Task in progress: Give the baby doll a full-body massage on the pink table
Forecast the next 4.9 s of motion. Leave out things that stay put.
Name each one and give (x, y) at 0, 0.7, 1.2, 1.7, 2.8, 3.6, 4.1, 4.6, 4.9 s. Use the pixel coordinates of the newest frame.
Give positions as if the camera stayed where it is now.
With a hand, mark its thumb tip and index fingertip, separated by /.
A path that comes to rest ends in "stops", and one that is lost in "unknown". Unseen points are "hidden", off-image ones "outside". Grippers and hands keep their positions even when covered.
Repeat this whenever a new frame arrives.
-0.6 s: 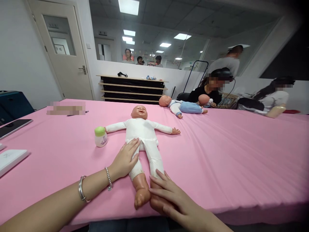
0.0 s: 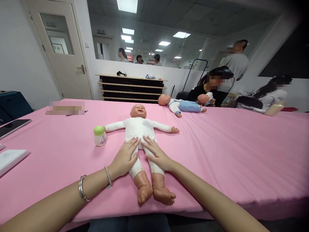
left hand: (137, 152)/(141, 140) (137, 152)/(140, 140) (137, 152)/(141, 140) (130, 142)/(131, 133) (121, 132)/(123, 131) unknown
right hand: (146, 153)/(141, 140) (163, 187)/(153, 169) (174, 160)/(177, 173) (155, 133)/(155, 134) (163, 131)/(159, 128) (169, 123)/(166, 120) (170, 124)/(167, 121) (170, 124)/(170, 123) (164, 115)/(166, 115)

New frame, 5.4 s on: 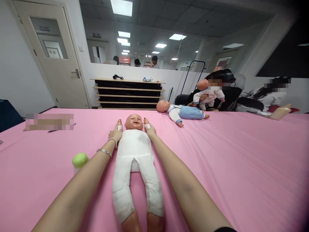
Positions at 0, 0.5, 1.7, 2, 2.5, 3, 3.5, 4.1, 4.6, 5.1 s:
left hand: (122, 124)/(116, 123) (123, 124)/(119, 124) (111, 158)/(116, 154) (111, 161)/(117, 154) (115, 139)/(115, 133) (117, 126)/(117, 119) (119, 122)/(120, 122) (120, 123)/(120, 130) (116, 123)/(112, 119) (104, 159)/(111, 151)

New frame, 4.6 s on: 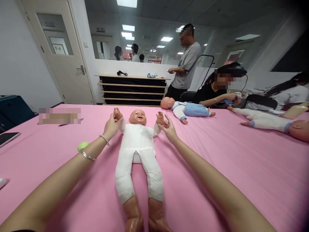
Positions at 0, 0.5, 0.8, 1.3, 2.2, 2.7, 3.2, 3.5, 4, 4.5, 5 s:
left hand: (122, 119)/(118, 115) (111, 152)/(118, 145) (113, 153)/(120, 150) (111, 153)/(119, 149) (120, 116)/(118, 116) (124, 118)/(123, 123) unknown
right hand: (158, 124)/(163, 114) (164, 151)/(157, 147) (163, 153)/(156, 148) (162, 154)/(155, 150) (157, 114)/(154, 117) (153, 118)/(152, 124) (154, 116)/(154, 118) (156, 130)/(158, 122) (160, 153)/(155, 147) (160, 129)/(159, 121) (155, 116)/(153, 119)

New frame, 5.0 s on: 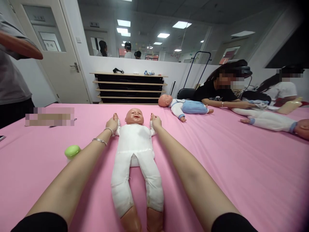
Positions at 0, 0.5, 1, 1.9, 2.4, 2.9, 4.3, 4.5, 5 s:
left hand: (116, 116)/(117, 119) (120, 117)/(118, 121) (105, 126)/(95, 126) unknown
right hand: (153, 114)/(151, 117) (153, 115)/(151, 120) (175, 128)/(177, 127) (177, 130)/(175, 126) (174, 126)/(174, 124) (163, 124)/(171, 117) (168, 127)/(174, 126) (170, 127)/(174, 126) (165, 128)/(175, 127)

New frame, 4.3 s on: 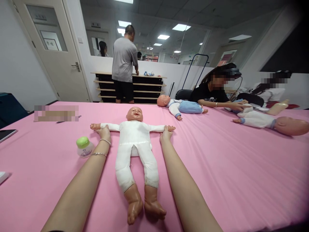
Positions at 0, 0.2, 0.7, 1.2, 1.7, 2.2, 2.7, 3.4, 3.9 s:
right hand: (166, 124)/(171, 124) (167, 125)/(171, 123) (163, 125)/(172, 124) (150, 123)/(152, 113) (142, 125)/(134, 122) (156, 124)/(160, 122) (158, 124)/(163, 123) (145, 125)/(140, 119) (142, 126)/(136, 122)

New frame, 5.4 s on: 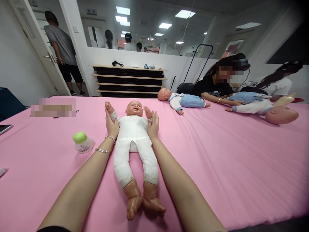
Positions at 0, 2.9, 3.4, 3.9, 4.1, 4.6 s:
right hand: (151, 120)/(153, 111) (157, 227)/(163, 185) (152, 211)/(154, 193) (164, 205)/(163, 194) (169, 172)/(171, 162) (144, 132)/(144, 121)

